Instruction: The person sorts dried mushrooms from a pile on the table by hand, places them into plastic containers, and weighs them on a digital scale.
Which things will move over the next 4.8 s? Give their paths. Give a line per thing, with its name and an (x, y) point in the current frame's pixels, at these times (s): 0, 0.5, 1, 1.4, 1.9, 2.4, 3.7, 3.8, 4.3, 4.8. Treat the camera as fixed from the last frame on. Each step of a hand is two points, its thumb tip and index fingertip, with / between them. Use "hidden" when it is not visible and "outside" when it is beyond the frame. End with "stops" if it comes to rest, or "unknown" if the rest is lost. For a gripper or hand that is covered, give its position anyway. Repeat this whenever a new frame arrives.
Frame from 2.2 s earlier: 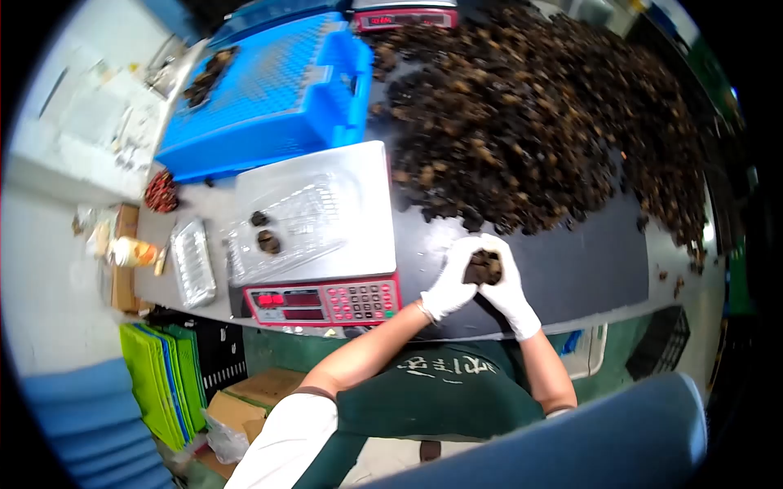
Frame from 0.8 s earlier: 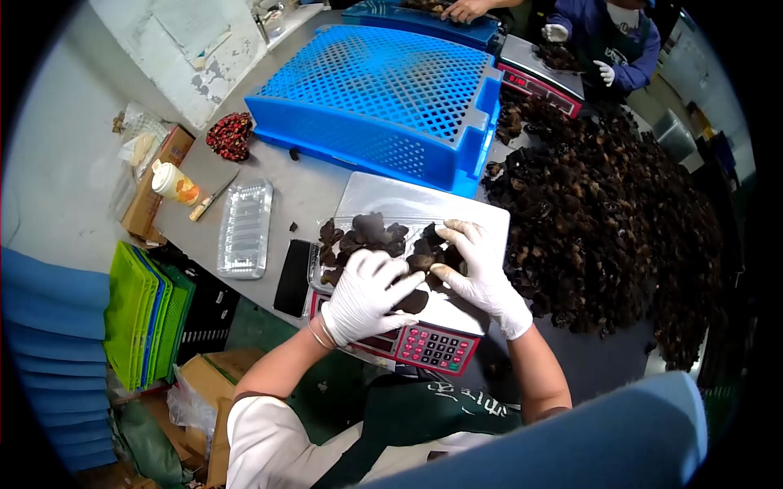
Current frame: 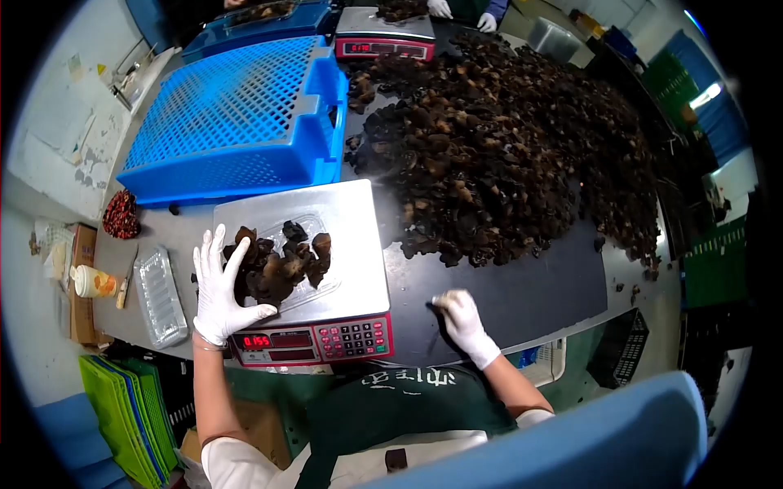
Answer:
clear plastic container: (281, 267) (281, 267) (281, 267) (281, 267) (281, 267) (281, 267) (281, 267) (281, 267) (288, 212) (225, 145)
handful of dark mushrooms: (279, 265) (279, 265) (279, 265) (283, 274) (279, 279) (279, 279) (279, 279) (279, 279) (262, 217) (215, 142)
left hand: (276, 303)/(247, 241) (298, 311)/(278, 249) (292, 300)/(276, 250) (301, 301)/(273, 241) (246, 309)/(206, 251) (260, 300)/(233, 250) (219, 312)/(196, 288) (221, 307)/(199, 282) (210, 255)/(205, 237) (166, 192)/(162, 179)
right hand: (441, 311)/(435, 301) (437, 266)/(432, 253) (421, 232)/(416, 218) (302, 289)/(279, 255) (376, 258)/(365, 227) (339, 244)/(332, 224) (402, 279)/(400, 247) (395, 282)/(391, 248) (354, 205)/(342, 181) (277, 124)/(281, 118)

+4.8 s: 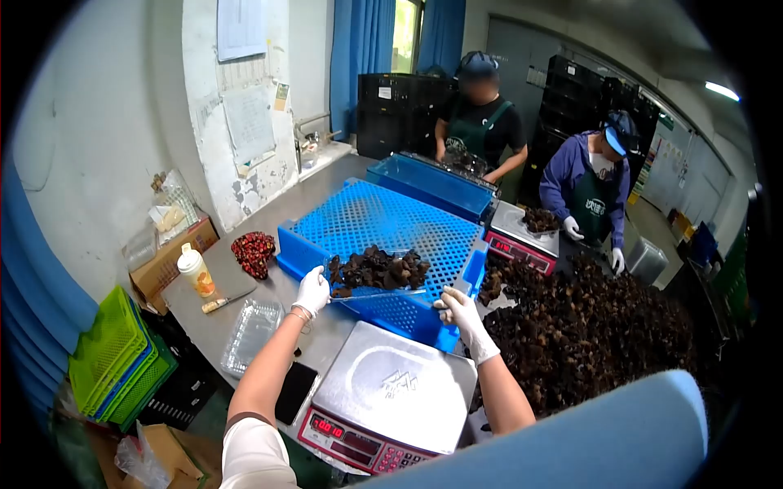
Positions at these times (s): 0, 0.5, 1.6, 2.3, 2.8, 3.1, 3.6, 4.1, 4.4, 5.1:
clear plastic container: (380, 275) (368, 214) stops
clear plastic container: (252, 337) (252, 337) (309, 322) (367, 385) stops
handful of dark mushrooms: (378, 270) (367, 212) stops
left hand: (324, 280)/(324, 267) (302, 274)/(297, 262) (275, 351)/(276, 347) (492, 474)/(506, 448) (488, 485)/(501, 462) (478, 488)/(486, 457) outside/(481, 460) outside/(477, 468) outside/(482, 472) outside/(477, 478)
right hand: (442, 295)/(442, 289) (488, 368)/(483, 358) (489, 470)/(491, 462) (528, 466)/(542, 455) (534, 451)/(542, 440) (539, 435)/(539, 427) (497, 429)/(502, 420) (535, 423)/(530, 420) (498, 412)/(492, 408) outside

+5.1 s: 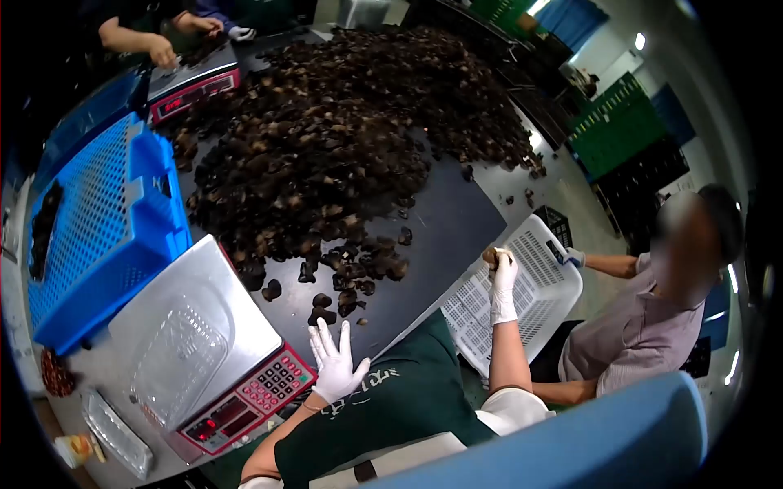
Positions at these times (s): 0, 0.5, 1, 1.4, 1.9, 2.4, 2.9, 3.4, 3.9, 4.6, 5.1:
smartphone: (179, 445) (179, 445) (179, 445) (179, 445) (179, 445) (179, 445) (179, 445) (179, 445) (179, 445) (172, 429) (169, 442)
brown mushroom piece: (491, 256) (462, 300) hidden hidden hidden hidden hidden hidden hidden hidden hidden
right hand: (500, 251)/(493, 251) (493, 291)/(502, 294) (464, 238)/(467, 229) (350, 253)/(349, 252) (346, 240)/(347, 235) (352, 233)/(348, 227) (422, 233)/(416, 224) (466, 257)/(473, 244) (357, 231)/(354, 222) (411, 217)/(406, 205) (465, 274)/(478, 264)

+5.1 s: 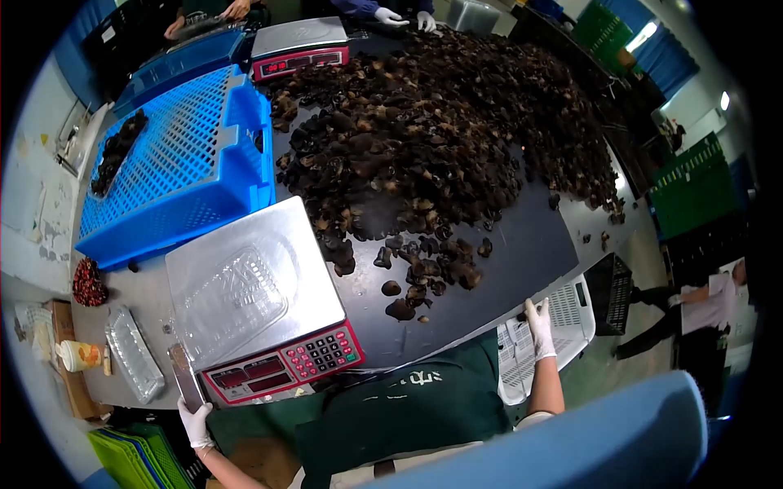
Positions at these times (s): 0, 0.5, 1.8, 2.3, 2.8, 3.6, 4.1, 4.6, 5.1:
smartphone: (187, 378) (150, 391) (425, 316) (409, 319) (300, 404) hidden hidden hidden hidden
left hand: (206, 404)/(188, 391) (198, 432)/(165, 402) (414, 341)/(407, 323) (360, 326)/(412, 324) (365, 389)/(384, 379) (276, 486)/(302, 462) (281, 481)/(291, 463) (297, 485)/(294, 475) outside
right hand: (529, 301)/(542, 295) (519, 300)/(524, 312) (482, 272)/(421, 261) (467, 259)/(398, 255) (463, 265)/(425, 262) (418, 303)/(415, 285) (417, 274)/(416, 263) (415, 250)/(416, 243) (373, 263)/(367, 259)

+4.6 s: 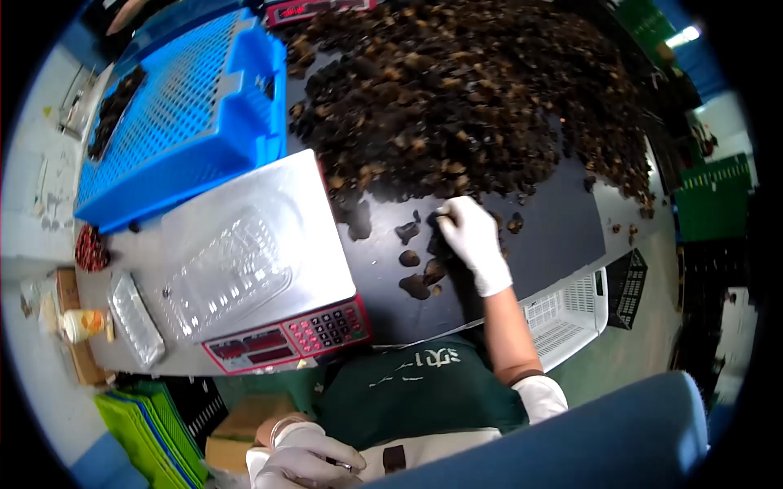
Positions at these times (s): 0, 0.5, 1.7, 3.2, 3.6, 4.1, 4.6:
few dark mushroom pieces: hidden (398, 227) (216, 276) (253, 253) (253, 253) (253, 253) (266, 255)
left hand: outside outside (265, 473)/(263, 467) outside/(210, 488) outside/(211, 482) outside/(223, 480) (201, 481)/(210, 450)
right hand: (440, 219)/(442, 212) (392, 231)/(385, 225) (219, 287)/(216, 276) (261, 271)/(267, 268) (263, 269)/(267, 267) (262, 268)/(266, 267) (281, 276)/(281, 272)

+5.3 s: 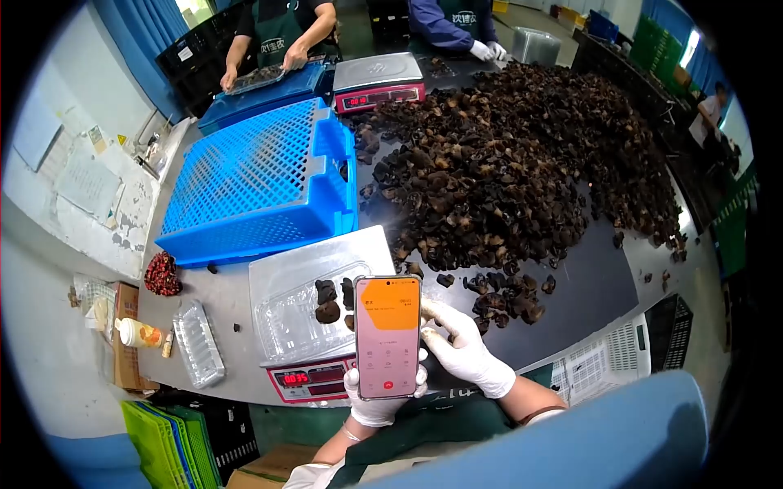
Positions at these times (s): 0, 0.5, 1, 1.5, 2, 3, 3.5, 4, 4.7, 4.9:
handful of dark mushrooms: hidden hidden hidden hidden hidden (515, 273) (423, 266) (303, 317) (318, 315) (312, 313)
left hand: (341, 368)/(405, 336) (348, 364)/(409, 339) (345, 363)/(406, 336) (349, 482)/(348, 454) unknown
right hand: (427, 332)/(413, 297) (441, 330)/(419, 297) (442, 329)/(420, 294) (507, 289)/(505, 270) (518, 305)/(538, 282) (521, 263)/(523, 254) (428, 248)/(414, 242) (319, 334)/(298, 308) (332, 281)/(319, 276) (324, 285)/(315, 280)

